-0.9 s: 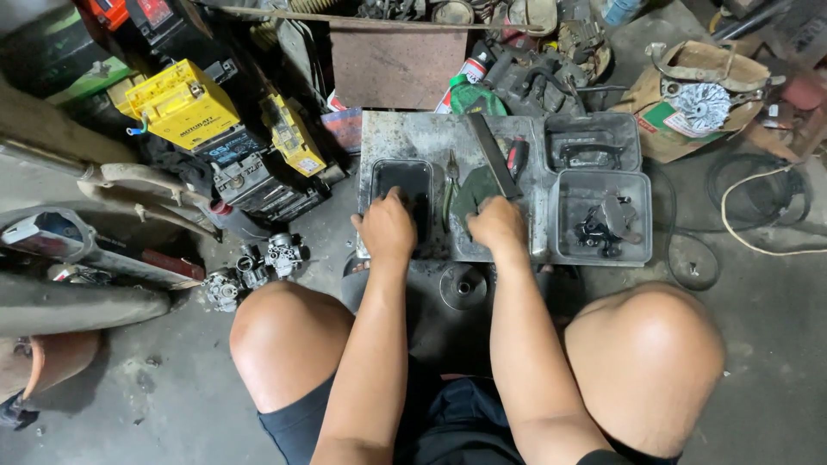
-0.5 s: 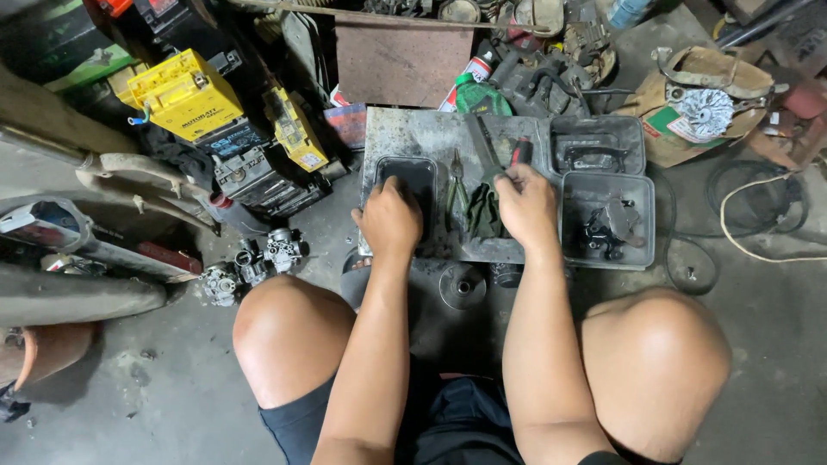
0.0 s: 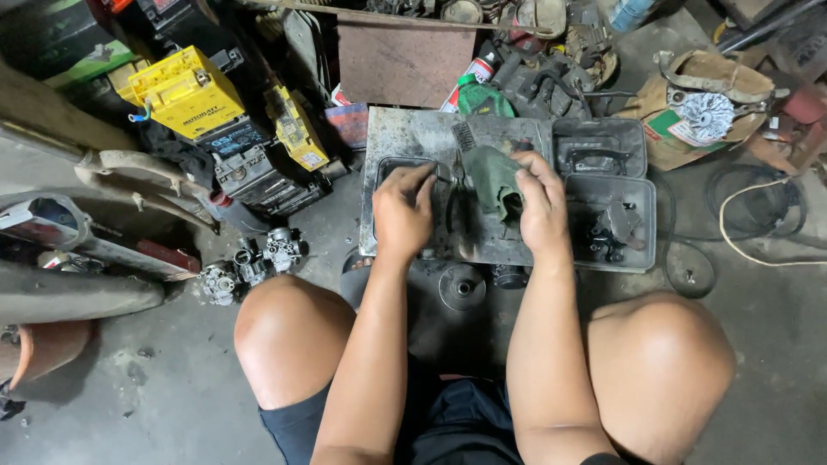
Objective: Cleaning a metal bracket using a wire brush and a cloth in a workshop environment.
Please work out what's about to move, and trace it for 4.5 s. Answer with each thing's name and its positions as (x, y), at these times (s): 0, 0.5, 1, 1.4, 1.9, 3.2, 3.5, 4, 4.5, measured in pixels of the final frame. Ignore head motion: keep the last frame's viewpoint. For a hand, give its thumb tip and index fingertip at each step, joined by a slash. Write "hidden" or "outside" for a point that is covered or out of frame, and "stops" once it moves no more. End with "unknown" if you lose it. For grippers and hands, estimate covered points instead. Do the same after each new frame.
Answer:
dark green cloth: (494, 183) (470, 203) (505, 200) (494, 194) (499, 191) (484, 214) (478, 208) (476, 216) (474, 215)
small metal bracket: (438, 177) (469, 184) (529, 168) (501, 170) (516, 157) (493, 167) (486, 170) (477, 176) (472, 175)
left hand: (431, 179)/(435, 167) (454, 190)/(463, 174) (478, 192)/(477, 163) (484, 190)/(484, 170) (495, 196)/(491, 176) (475, 194)/(488, 169) (474, 186)/(471, 159) (477, 192)/(474, 173) (470, 182)/(471, 170)
right hand: (520, 178)/(508, 173) (471, 200)/(485, 175) (533, 176)/(518, 171) (495, 190)/(506, 158) (522, 165)/(513, 178) (502, 178)/(507, 172) (504, 180)/(500, 177) (491, 187)/(497, 181) (493, 185)/(488, 182)

